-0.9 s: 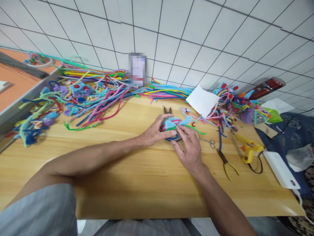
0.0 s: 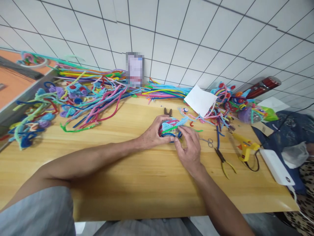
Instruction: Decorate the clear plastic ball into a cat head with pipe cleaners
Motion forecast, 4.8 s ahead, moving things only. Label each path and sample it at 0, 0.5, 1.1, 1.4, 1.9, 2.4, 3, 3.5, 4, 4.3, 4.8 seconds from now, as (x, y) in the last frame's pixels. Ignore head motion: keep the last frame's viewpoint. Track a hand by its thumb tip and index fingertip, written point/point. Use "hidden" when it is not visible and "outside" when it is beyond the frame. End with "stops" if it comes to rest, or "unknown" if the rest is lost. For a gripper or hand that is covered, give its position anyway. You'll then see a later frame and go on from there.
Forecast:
left hand: (174, 140)/(172, 119) (171, 133)/(172, 123) (169, 138)/(176, 125) (170, 138)/(176, 125) (170, 137)/(176, 123) (166, 141)/(178, 126) (165, 143)/(178, 128) (165, 144)/(179, 128) (167, 146)/(180, 128) (175, 138)/(178, 126) (172, 138)/(176, 127)
right hand: (176, 137)/(177, 126) (174, 140)/(173, 129) (175, 141)/(175, 131) (179, 138)/(180, 127) (179, 136)/(178, 127) (180, 135)/(179, 132) (180, 137)/(186, 129) (180, 135)/(185, 125) (178, 132)/(183, 124) (177, 133)/(181, 124) (174, 133)/(180, 122)

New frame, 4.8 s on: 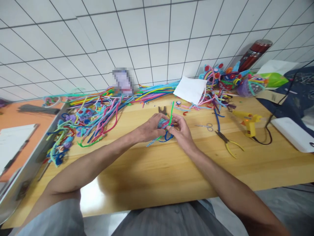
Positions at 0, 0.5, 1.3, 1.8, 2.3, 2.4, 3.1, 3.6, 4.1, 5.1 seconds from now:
plastic ball wrapped in pipe cleaners: (164, 127) (163, 129) (165, 129) (170, 120) (164, 129) (164, 130) (163, 130) (163, 127) (162, 130) (161, 134)
long green pipe cleaner: (171, 119) (174, 117) (182, 117) (178, 114) (179, 119) (180, 119) (182, 119) (171, 119) (172, 120) (186, 113)
right hand: (167, 126)/(171, 116) (168, 125)/(169, 123) (173, 121)/(177, 122) (178, 114)/(177, 115) (175, 119)/(178, 121) (173, 122)/(176, 122) (168, 126)/(172, 125) (173, 121)/(173, 118) (173, 119)/(172, 120) (168, 131)/(168, 133)

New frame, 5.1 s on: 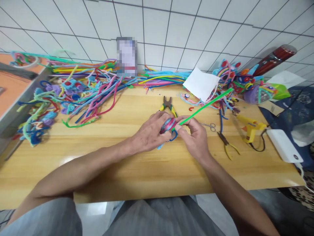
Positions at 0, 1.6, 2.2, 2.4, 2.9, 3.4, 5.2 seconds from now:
plastic ball wrapped in pipe cleaners: (168, 127) (168, 125) (167, 123) (167, 122) (167, 125) (167, 129) (173, 119)
long green pipe cleaner: (202, 108) (207, 146) (206, 134) (209, 128) (179, 111) (187, 115) (193, 104)
left hand: (171, 132)/(174, 122) (168, 130)/(172, 120) (167, 126)/(171, 118) (168, 124)/(170, 116) (171, 118)/(174, 111) (177, 123)/(175, 117) (183, 106)/(176, 110)
right hand: (177, 125)/(177, 127) (217, 151)/(225, 165) (186, 136)/(191, 147) (230, 129)/(232, 143) (194, 133)/(196, 124) (193, 123)/(192, 115) (190, 125)/(193, 120)

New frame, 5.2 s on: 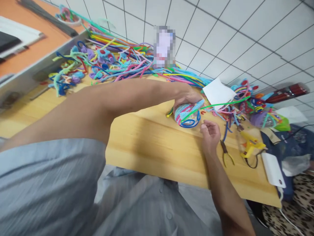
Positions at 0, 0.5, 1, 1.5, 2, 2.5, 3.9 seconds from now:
long green pipe cleaner: (211, 106) (213, 112) (215, 118) (216, 116) (220, 124) (218, 120) (248, 121)
right hand: (202, 124)/(204, 122) (198, 126)/(201, 123) (198, 124)/(198, 121) (202, 124)/(199, 120) (204, 119)/(202, 120) (204, 117)/(201, 122) (229, 116)/(226, 120)

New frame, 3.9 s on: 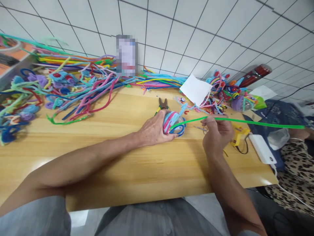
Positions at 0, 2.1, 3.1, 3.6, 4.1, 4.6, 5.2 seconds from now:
long green pipe cleaner: (226, 119) (201, 115) stops
yellow hot glue gun: (239, 134) (238, 130) (202, 139) (197, 141) (195, 140) (195, 140) (196, 138)
left hand: (175, 136)/(171, 113) (171, 141)/(172, 115) (173, 138)/(169, 109) stops
right hand: (208, 116)/(207, 120) (228, 131)/(234, 136) (195, 142)/(192, 135) (193, 143)/(190, 139) stops

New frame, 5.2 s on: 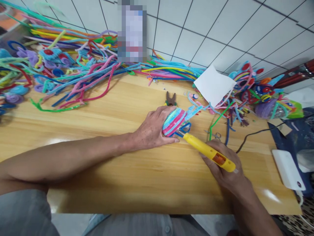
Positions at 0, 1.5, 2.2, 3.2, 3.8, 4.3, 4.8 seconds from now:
long green pipe cleaner: (218, 118) (218, 118) (225, 127) (256, 90) (268, 86) (289, 102) (271, 107)
yellow hot glue gun: (210, 152) hidden (271, 149) stops
left hand: (177, 142)/(178, 109) (173, 138)/(177, 110) (175, 139)/(178, 111) (178, 142)/(182, 111) (174, 134)/(181, 113) stops

